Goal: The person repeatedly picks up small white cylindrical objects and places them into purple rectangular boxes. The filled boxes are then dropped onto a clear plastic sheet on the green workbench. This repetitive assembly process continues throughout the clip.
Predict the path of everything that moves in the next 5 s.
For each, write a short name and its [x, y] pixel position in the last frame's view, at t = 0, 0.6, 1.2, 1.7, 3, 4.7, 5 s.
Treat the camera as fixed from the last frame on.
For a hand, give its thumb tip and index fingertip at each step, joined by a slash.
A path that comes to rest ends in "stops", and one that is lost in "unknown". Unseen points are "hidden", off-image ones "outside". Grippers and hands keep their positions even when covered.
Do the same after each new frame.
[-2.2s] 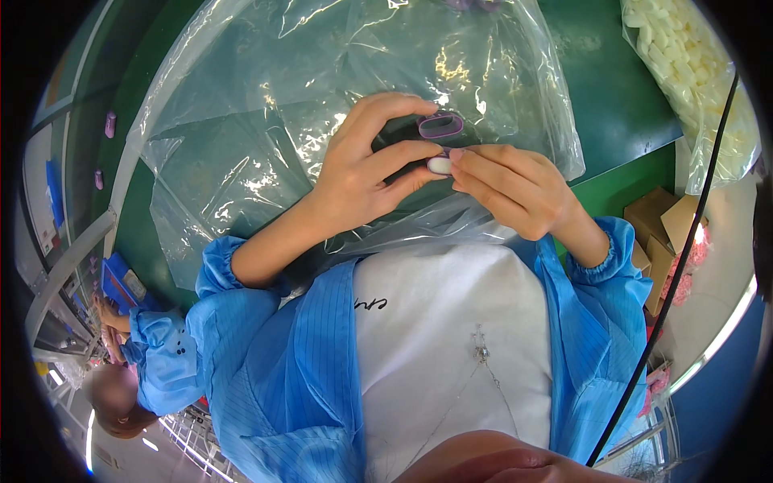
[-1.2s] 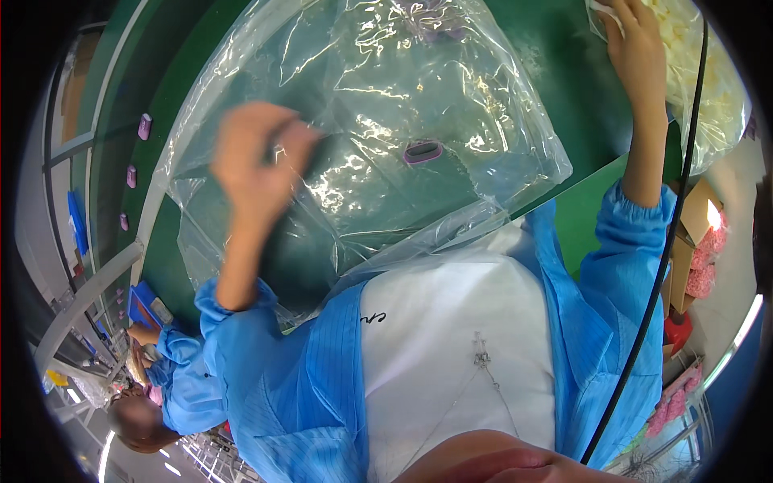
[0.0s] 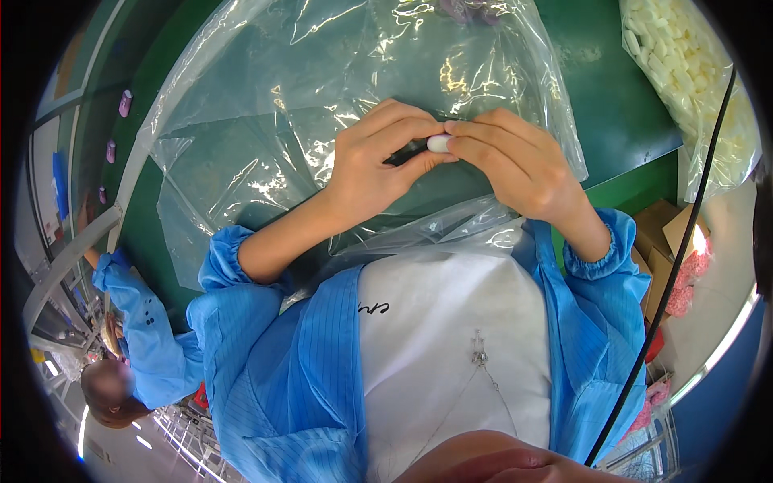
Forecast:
purple plastic box: [440, 138] [444, 139] [138, 70] [107, 136] stops
purple plastic box: hidden hidden hidden hidden [428, 147] [441, 154] [368, 134]
small white foam insert: hidden hidden hidden [626, 36] [426, 153] [431, 158] [337, 138]
left hand: [441, 155]/[440, 128] [437, 152]/[438, 130] [135, 71]/[132, 49] [315, 28]/[306, 14] [434, 160]/[432, 139] [441, 172]/[437, 144] [332, 128]/[326, 93]
right hand: [470, 161]/[457, 134] [458, 170]/[443, 143] [637, 44]/[639, 37] [627, 39]/[630, 29] [456, 178]/[449, 156] [457, 177]/[450, 154] [570, 147]/[585, 128]

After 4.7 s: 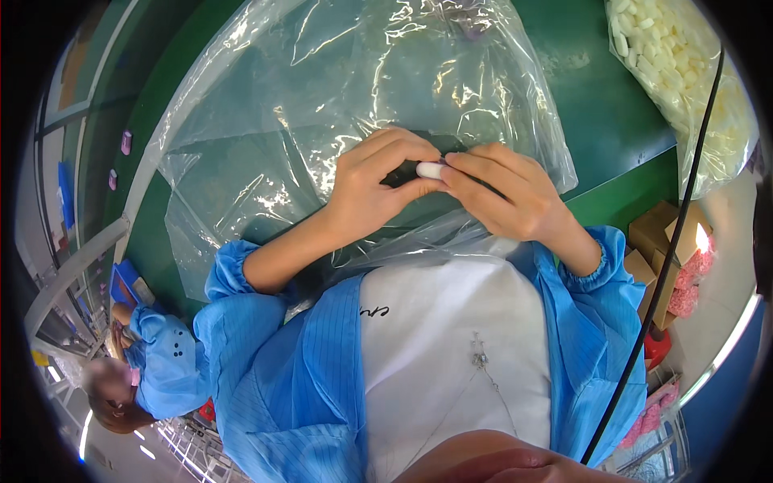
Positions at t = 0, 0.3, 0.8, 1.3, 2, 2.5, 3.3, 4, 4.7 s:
purple plastic box: [437, 165] [371, 147] [167, 73] [139, 121] stops
purple plastic box: hidden hidden hidden hidden [473, 158] [444, 161] [463, 164] [468, 162] [336, 76]
small white foam insert: [430, 170] [341, 152] hidden hidden hidden hidden hidden hidden hidden
small white foam insert: hidden hidden hidden [632, 54] [451, 174] [446, 164] [453, 164] [465, 167] [289, 95]
left hand: [440, 183]/[435, 156] [336, 143]/[331, 110] [168, 60]/[164, 45] [465, 24]/outside [444, 173]/[452, 147] [444, 174]/[452, 150] [450, 173]/[452, 149] [448, 179]/[452, 157] [280, 101]/[257, 83]
right hand: [454, 188]/[447, 166] [559, 154]/[572, 135] [625, 52]/[631, 57] [631, 61]/[637, 61] [470, 193]/[464, 169] [468, 183]/[459, 158] [484, 186]/[473, 160] [480, 189]/[474, 164] [591, 110]/[600, 93]

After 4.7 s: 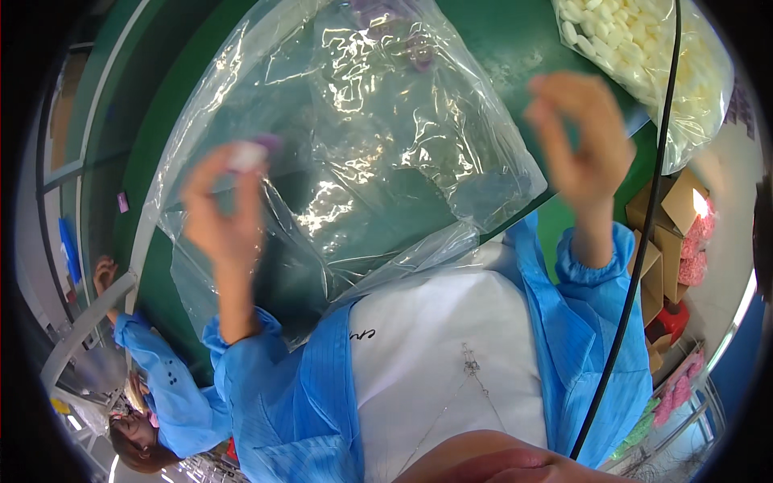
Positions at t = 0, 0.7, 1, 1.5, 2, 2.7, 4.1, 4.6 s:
purple plastic box: [258, 150] [137, 147] stops
purple plastic box: hidden hidden hidden [398, 175] [394, 202] [394, 209] [146, 141] [126, 202]
small white foam insert: hidden hidden [527, 39] [470, 166] [402, 210] [408, 209] hidden hidden
left hand: [241, 162]/[216, 152] [216, 114]/[218, 105] [397, 130]/[394, 83] [395, 182]/[399, 143] [401, 218]/[419, 187] [403, 216]/[414, 195] [144, 140]/[143, 124] [383, 34]/[350, 13]
right hand: [527, 105]/[532, 85] [571, 34]/[572, 21] [530, 47]/[530, 31] [477, 176]/[480, 151] [432, 222]/[415, 203] [435, 213]/[421, 198] [572, 34]/[570, 21] [551, 3]/outside

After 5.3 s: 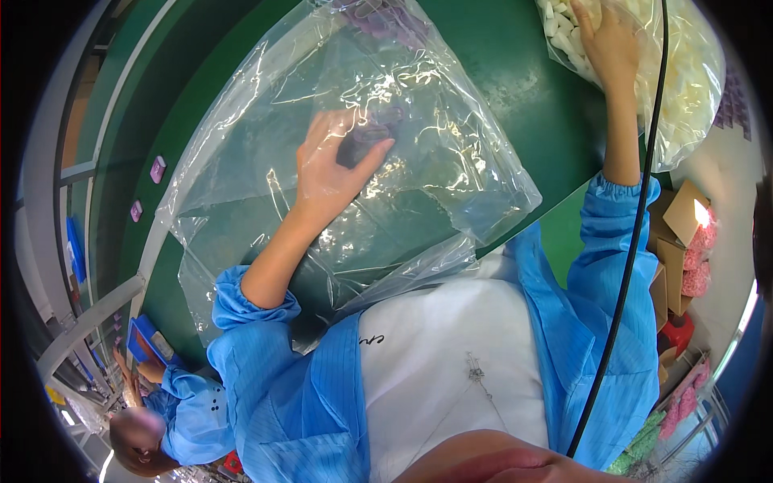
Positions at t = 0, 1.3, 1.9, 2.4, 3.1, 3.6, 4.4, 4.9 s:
purple plastic box: [368, 134] [378, 151] [383, 148] [399, 179] [392, 189] [389, 192] stops
purple plastic box: [385, 118] [398, 131] stops
small white foam insert: hidden hidden hidden [515, 77] [434, 182] [395, 193] [402, 192] [407, 191]
handful of white foam inserts: [582, 27] [523, 55] stops
large clear plastic bag: [353, 163] [357, 179] [346, 187] stops
left hand: [383, 145]/[368, 114] [478, 54]/[484, 33] [396, 159]/[373, 135] [405, 187]/[398, 168] [402, 194]/[397, 177] [398, 199]/[397, 179] stops
right hand: [576, 7]/outside [457, 176]/[460, 127] [464, 145]/[474, 110] [512, 79]/[525, 77] [447, 191]/[445, 186] [425, 200]/[404, 185] [438, 202]/[415, 180] [428, 208]/[401, 190]

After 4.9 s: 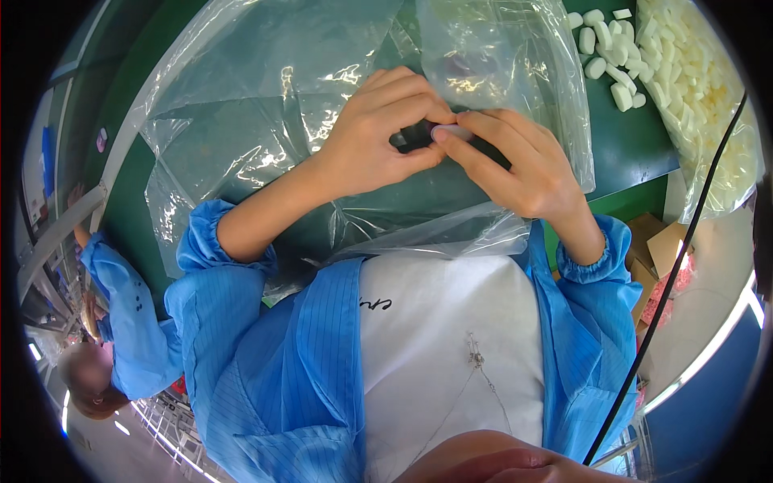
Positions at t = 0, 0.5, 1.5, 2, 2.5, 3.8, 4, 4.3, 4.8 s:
purple plastic box: [447, 129] [415, 94] [109, 72] stops
purple plastic box: [471, 64] [471, 64] [471, 68] [459, 118] [461, 118] [428, 69] outside outside [117, 68]
small white foam insert: [452, 133] [395, 106] hidden hidden hidden hidden hidden hidden hidden
small white foam insert: hidden hidden [437, 168] [455, 124] [449, 123] [390, 80] hidden hidden hidden
left hand: [436, 139]/[446, 120] [382, 97]/[385, 68] [444, 90]/[452, 53] [445, 134]/[455, 108] [446, 135]/[456, 110] [379, 75]/[385, 41] outside outside outside
right hand: [469, 158]/[451, 130] [541, 151]/[545, 135] [448, 185]/[447, 164] [475, 145]/[473, 120] [474, 153]/[468, 118] [537, 150]/[552, 130] [597, 60]/[609, 58] [577, 44]/[592, 51] [578, 44]/[591, 50]

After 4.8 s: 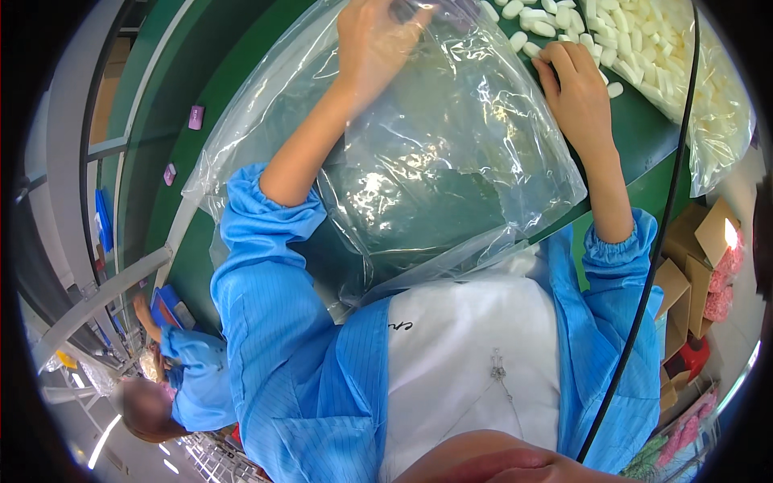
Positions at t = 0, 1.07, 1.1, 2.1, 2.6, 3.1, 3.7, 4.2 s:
purple plastic box: hidden [439, 199] [438, 199] [443, 204] [446, 206] [199, 94] [197, 117] [197, 117]
small white foam insert: [533, 51] [428, 206] [428, 207] [445, 211] [443, 212] hidden hidden hidden
left hand: [432, 16]/outside [435, 216]/[434, 197] [435, 215]/[435, 196] [440, 220]/[439, 200] [444, 225]/[439, 203] [193, 92]/[193, 76] [462, 41]/[445, 12] [443, 188]/[436, 158]
right hand: [536, 60]/[549, 61] [452, 225]/[437, 203] [450, 225]/[436, 203] [464, 229]/[439, 208] [466, 224]/[456, 209] [582, 73]/[578, 61] [522, 51]/[513, 34] [506, 179]/[502, 156]

